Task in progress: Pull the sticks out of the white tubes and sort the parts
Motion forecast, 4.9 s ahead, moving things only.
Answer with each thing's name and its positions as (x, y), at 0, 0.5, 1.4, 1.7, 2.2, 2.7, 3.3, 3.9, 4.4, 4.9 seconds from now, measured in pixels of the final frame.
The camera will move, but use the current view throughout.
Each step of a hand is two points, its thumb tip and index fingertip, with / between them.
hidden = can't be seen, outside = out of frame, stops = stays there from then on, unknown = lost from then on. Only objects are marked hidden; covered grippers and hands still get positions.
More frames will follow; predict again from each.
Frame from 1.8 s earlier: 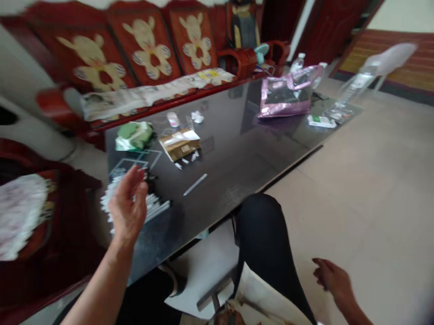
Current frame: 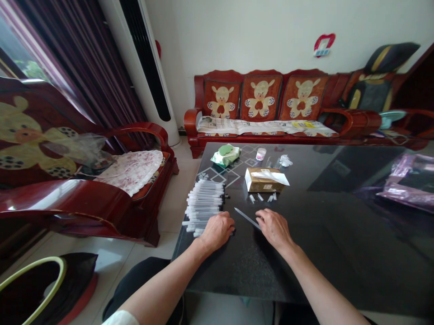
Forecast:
translucent white tube: (248, 218) (239, 218) (246, 228) stops
translucent white tube: hidden hidden (231, 226) (234, 226) (235, 225) (237, 227) (243, 222) (252, 226) (248, 222) (251, 218)
left hand: (233, 228)/(233, 230) (232, 229)/(232, 232) (225, 197)/(226, 197) (227, 200)/(227, 200) (225, 199)/(227, 204) (228, 201)/(229, 207) (230, 206)/(230, 209) (242, 217)/(241, 220) (246, 218)/(247, 224) (250, 224)/(251, 229)
right hand: (258, 218)/(256, 218) (248, 227)/(248, 229) (243, 224)/(237, 231) (239, 234)/(235, 238) (240, 238)/(238, 241) (244, 238)/(242, 242) (256, 235)/(253, 239) (253, 234)/(255, 238) (248, 231)/(248, 235) (262, 212)/(259, 217)

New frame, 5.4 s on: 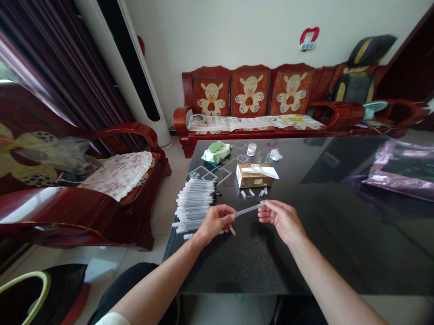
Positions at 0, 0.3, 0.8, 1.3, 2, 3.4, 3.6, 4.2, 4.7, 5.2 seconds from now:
translucent white tube: (247, 210) (243, 205) (241, 205) (227, 196) (238, 208) (235, 220) (234, 219) (236, 226) stops
left hand: (238, 218)/(239, 216) (227, 205)/(227, 205) (223, 201)/(223, 202) (212, 194)/(213, 196) (221, 200)/(220, 202) (227, 207)/(228, 213) (228, 206)/(228, 213) (230, 210)/(231, 216) (229, 207)/(228, 214) (232, 208)/(232, 215)
right hand: (266, 202)/(263, 203) (262, 204)/(259, 206) (265, 205)/(263, 208) (283, 200)/(285, 200) (257, 211)/(256, 216) (240, 221)/(242, 236) (239, 224)/(243, 233) (240, 224)/(233, 237) (236, 226)/(238, 232) (239, 224)/(240, 239)

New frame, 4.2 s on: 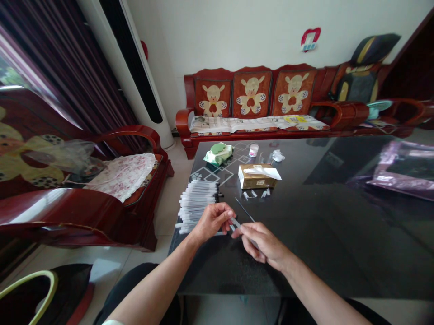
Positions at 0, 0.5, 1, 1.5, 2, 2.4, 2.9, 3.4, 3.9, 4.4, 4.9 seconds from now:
translucent white tube: (239, 227) (235, 222) (238, 224) (237, 225) (237, 221) (243, 229) (239, 222) (240, 224) (286, 208) (293, 214) (293, 214)
small translucent cap: hidden hidden hidden hidden hidden hidden hidden (218, 206) (230, 210) (243, 213) (243, 213)
left hand: (233, 211)/(234, 217) (231, 208)/(230, 215) (234, 210)/(235, 216) (233, 210)/(233, 216) (234, 208)/(233, 215) (235, 209)/(239, 216) (234, 207)/(242, 216) (218, 197)/(224, 202) (235, 212)/(235, 209) (234, 215)/(237, 202) (223, 212)/(231, 207)
right hand: (243, 225)/(236, 238) (238, 227)/(241, 233) (242, 225)/(243, 240) (239, 225)/(237, 238) (239, 225)/(243, 230) (243, 225)/(236, 241) (242, 220)/(240, 237) (243, 225)/(242, 237) (287, 211)/(288, 213) (251, 216)/(256, 220) (245, 216)/(242, 211)

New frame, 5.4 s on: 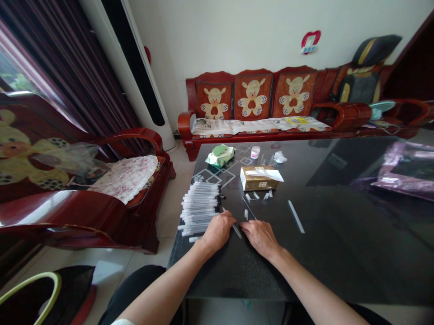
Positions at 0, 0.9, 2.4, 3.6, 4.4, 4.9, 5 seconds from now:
translucent white tube: (235, 228) (233, 217) (229, 211) (239, 219) (296, 216) stops
translucent white tube: (195, 239) (195, 239) (195, 239) (195, 239) (224, 236) (236, 229) (240, 231)
thin dark refill stick: hidden hidden (244, 224) (258, 209) stops
left hand: (230, 225)/(236, 229) (219, 205)/(221, 201) (213, 195)/(211, 197) (226, 203)/(226, 206) (223, 236)/(223, 235) (234, 232)/(234, 231) (238, 234)/(238, 233)
right hand: (244, 226)/(240, 229) (245, 226)/(245, 231) (249, 225)/(248, 232) (249, 227)/(248, 233) (307, 223)/(307, 225) (258, 219)/(258, 231) (250, 224)/(252, 238)

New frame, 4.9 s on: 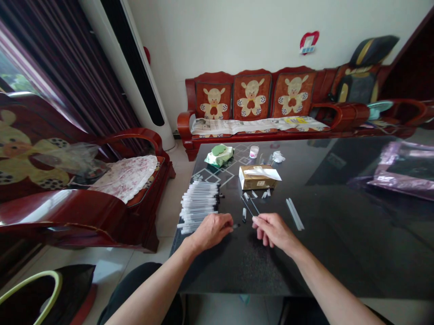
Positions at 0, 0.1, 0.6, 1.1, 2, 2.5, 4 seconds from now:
translucent white tube: (234, 227) (238, 228) (234, 212) (225, 209) (219, 204) (221, 206) (229, 208)
thin dark refill stick: hidden hidden hidden hidden (245, 224) (261, 216) (257, 205)
left hand: (232, 230)/(232, 229) (236, 231)/(236, 230) (229, 211)/(229, 215) (228, 208)/(232, 212) (220, 201)/(220, 203) (222, 203)/(223, 206) (232, 209)/(235, 212)
right hand: (255, 217)/(256, 229) (247, 222)/(249, 236) (250, 217)/(248, 227) (243, 221)/(240, 232) (249, 224)/(251, 231) (268, 220)/(272, 226) (256, 216)/(258, 227)

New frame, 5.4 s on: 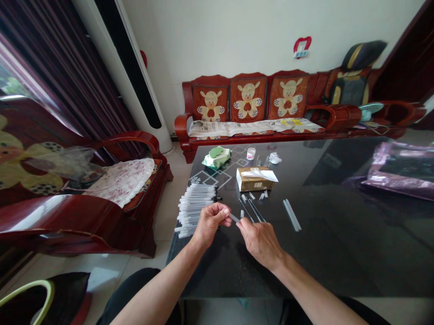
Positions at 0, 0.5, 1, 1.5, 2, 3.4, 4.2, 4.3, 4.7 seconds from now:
translucent white tube: (235, 218) (235, 225) (237, 226) (234, 223) (295, 202) hidden (298, 219) stops
translucent white tube: hidden hidden hidden hidden hidden hidden (194, 244) (196, 243) (226, 208)
small translucent cap: hidden hidden hidden (210, 201) (225, 219) (235, 213) stops
left hand: (229, 209)/(230, 212) (232, 214)/(232, 218) (234, 212)/(238, 216) (213, 199)/(218, 205) (233, 218)/(232, 217) (210, 233)/(213, 230) (227, 242)/(230, 241) (229, 241)/(233, 241) (227, 218)/(228, 224)
right hand: (239, 224)/(242, 233) (240, 226)/(239, 243) (241, 224)/(239, 240) (237, 228)/(238, 234) (296, 204)/(296, 209) (278, 204)/(279, 205) (239, 235)/(240, 245) (235, 235)/(237, 246) (243, 221)/(240, 230)

